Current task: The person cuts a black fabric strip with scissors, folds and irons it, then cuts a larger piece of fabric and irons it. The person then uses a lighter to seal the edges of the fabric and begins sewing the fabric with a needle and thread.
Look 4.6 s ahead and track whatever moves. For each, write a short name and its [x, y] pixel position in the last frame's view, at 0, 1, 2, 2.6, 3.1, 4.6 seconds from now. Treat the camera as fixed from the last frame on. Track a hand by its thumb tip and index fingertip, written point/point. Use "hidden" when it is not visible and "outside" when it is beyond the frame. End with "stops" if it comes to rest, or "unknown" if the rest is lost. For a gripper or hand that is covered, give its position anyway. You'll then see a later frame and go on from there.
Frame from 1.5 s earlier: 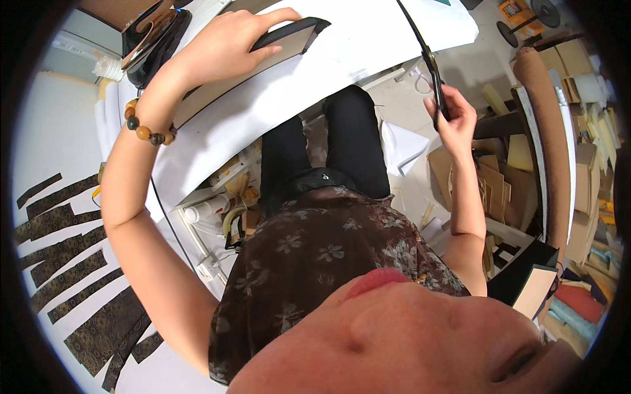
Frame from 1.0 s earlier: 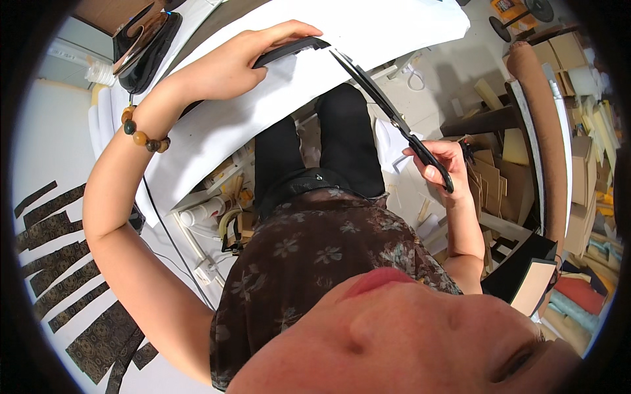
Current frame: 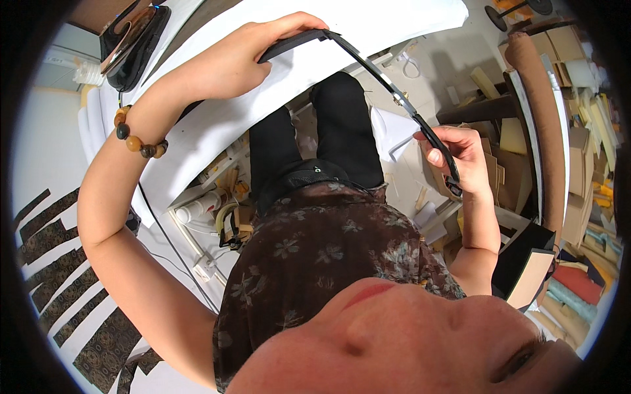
black tailor's scissors: [404, 102] [413, 94] [333, 13] [335, 8] stops
board covered in black fabric: [269, 52] [269, 53] [282, 43] [276, 51] stops
right hand: [424, 156]/[416, 137] [428, 151]/[429, 125] [341, 18]/[343, 10] [319, 51]/[323, 42] [309, 45]/[320, 35] [313, 45]/[324, 36]

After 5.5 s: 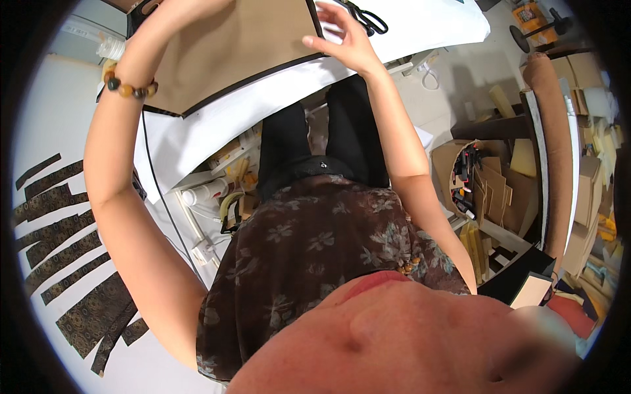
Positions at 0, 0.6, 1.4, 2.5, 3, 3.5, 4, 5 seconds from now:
black tailor's scissors: [355, 13] [355, 13] [355, 13] [355, 13] [353, 4] [379, 41] [372, 87] [369, 98]
board covered in black fabric: [237, 47] [272, 82] [280, 101] [230, 82] [234, 77] [221, 86] [215, 103] [217, 107]
left hand: outside [308, 33]/[317, 26] [333, 63]/[334, 58] [200, 73]/[203, 70] [211, 50]/[210, 55] [208, 40]/[214, 61] [211, 41]/[215, 70] [216, 38]/[218, 70]
right hand: [303, 46]/[318, 7] [330, 95]/[321, 85] [339, 98]/[317, 100] [347, 42]/[347, 49] [360, 19]/[373, 13] [422, 80]/[397, 62] [434, 116]/[405, 103] [429, 132]/[402, 112]

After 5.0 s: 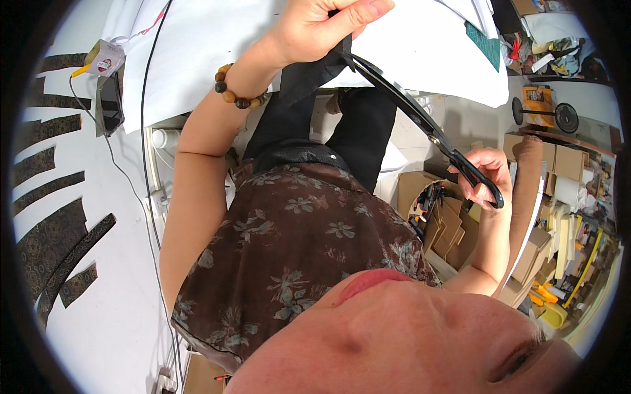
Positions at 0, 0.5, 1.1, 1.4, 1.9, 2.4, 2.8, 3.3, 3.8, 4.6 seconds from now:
black tailor's scissors: [438, 139] [439, 148] [438, 152] [437, 154] [434, 57] [392, 19] [398, 26] [406, 36] [413, 44] [413, 44]
board covered in black fabric: [317, 69] [318, 71] [319, 70] [320, 70] [324, 54] [317, 39] [325, 40] [320, 39] [310, 40] [306, 35]
right hand: [479, 194]/[455, 163] [477, 209]/[453, 178] [469, 216]/[451, 188] [465, 216]/[449, 187] [435, 95]/[444, 87] [394, 28]/[394, 17] [347, 39]/[339, 32] [331, 51]/[332, 37] [311, 50]/[320, 36] [312, 48]/[312, 35]

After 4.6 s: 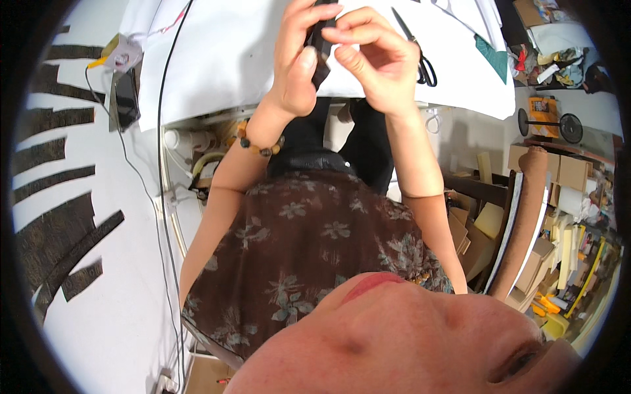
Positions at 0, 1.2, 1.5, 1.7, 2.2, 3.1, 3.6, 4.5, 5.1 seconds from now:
board covered in black fabric: [320, 41] outside outside outside [393, 6] [372, 81] [373, 81] [392, 46] [411, 35]
left hand: [315, 46]/[330, 8] [317, 56]/[339, 11] [320, 59]/[340, 14] [324, 59]/[346, 13] [349, 37]/[361, 17] [417, 14]/[392, 32] [422, 12]/[393, 35] [416, 17]/[394, 38] [439, 94]/[425, 65]
right hand: [325, 53]/[326, 41] [330, 70]/[342, 61] [331, 73]/[343, 64] [333, 72]/[346, 65] [347, 86]/[352, 55] [372, 73]/[400, 67] [390, 73]/[402, 69] [369, 88]/[394, 82] [394, 84]/[415, 79]

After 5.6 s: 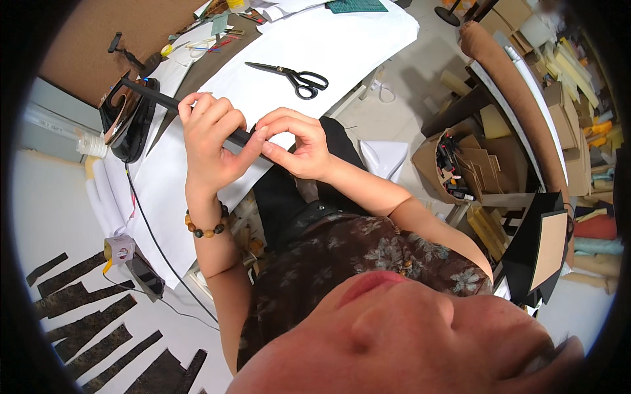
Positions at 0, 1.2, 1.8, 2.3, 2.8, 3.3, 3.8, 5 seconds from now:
board covered in black fabric: [217, 123] [251, 142] [259, 143] [244, 157] [220, 185] [199, 175] [212, 211] [227, 163]
left hand: [262, 130]/[238, 134] [259, 129]/[236, 120] [262, 118]/[239, 109] [260, 54]/[241, 72] [235, 93]/[227, 110] [290, 155]/[275, 157] [247, 137]/[237, 152] [262, 104]/[252, 113]
right hand: [262, 147]/[261, 138] [262, 127]/[272, 124] [270, 113]/[268, 101] [286, 125]/[276, 97] [285, 99]/[277, 101] [234, 89]/[223, 96] [199, 85]/[197, 83] [292, 10]/outside

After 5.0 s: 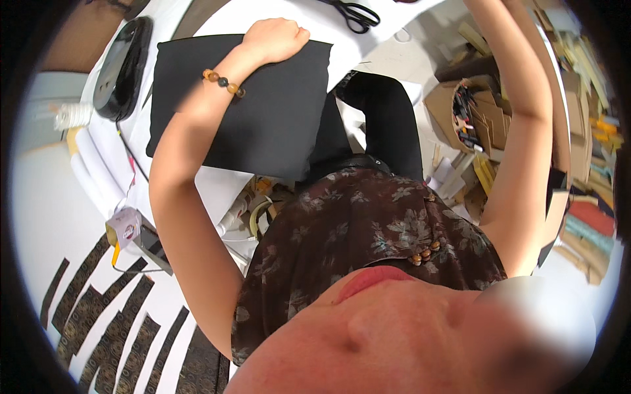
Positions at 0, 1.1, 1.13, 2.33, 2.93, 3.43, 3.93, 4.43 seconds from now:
board covered in black fabric: [245, 106] [260, 89] [258, 90] [266, 86] [275, 86] [276, 87] [271, 95] [277, 110]
black and copper clothes iron: hidden [430, 76] [428, 75] [361, 81] [354, 103] [350, 98] [351, 99] [362, 109]
left hand: [289, 34]/[271, 46] [303, 23]/[292, 24] [301, 23]/[290, 24] [308, 42]/[306, 18] [299, 40]/[298, 16] [311, 67]/[313, 36] [317, 68]/[318, 36] [277, 147]/[311, 95]
right hand: outside [449, 67]/[450, 64] [447, 66]/[448, 64] [390, 62]/[384, 68] [386, 89]/[379, 98] [380, 75]/[372, 84] [381, 72]/[375, 84] [404, 79]/[387, 90]

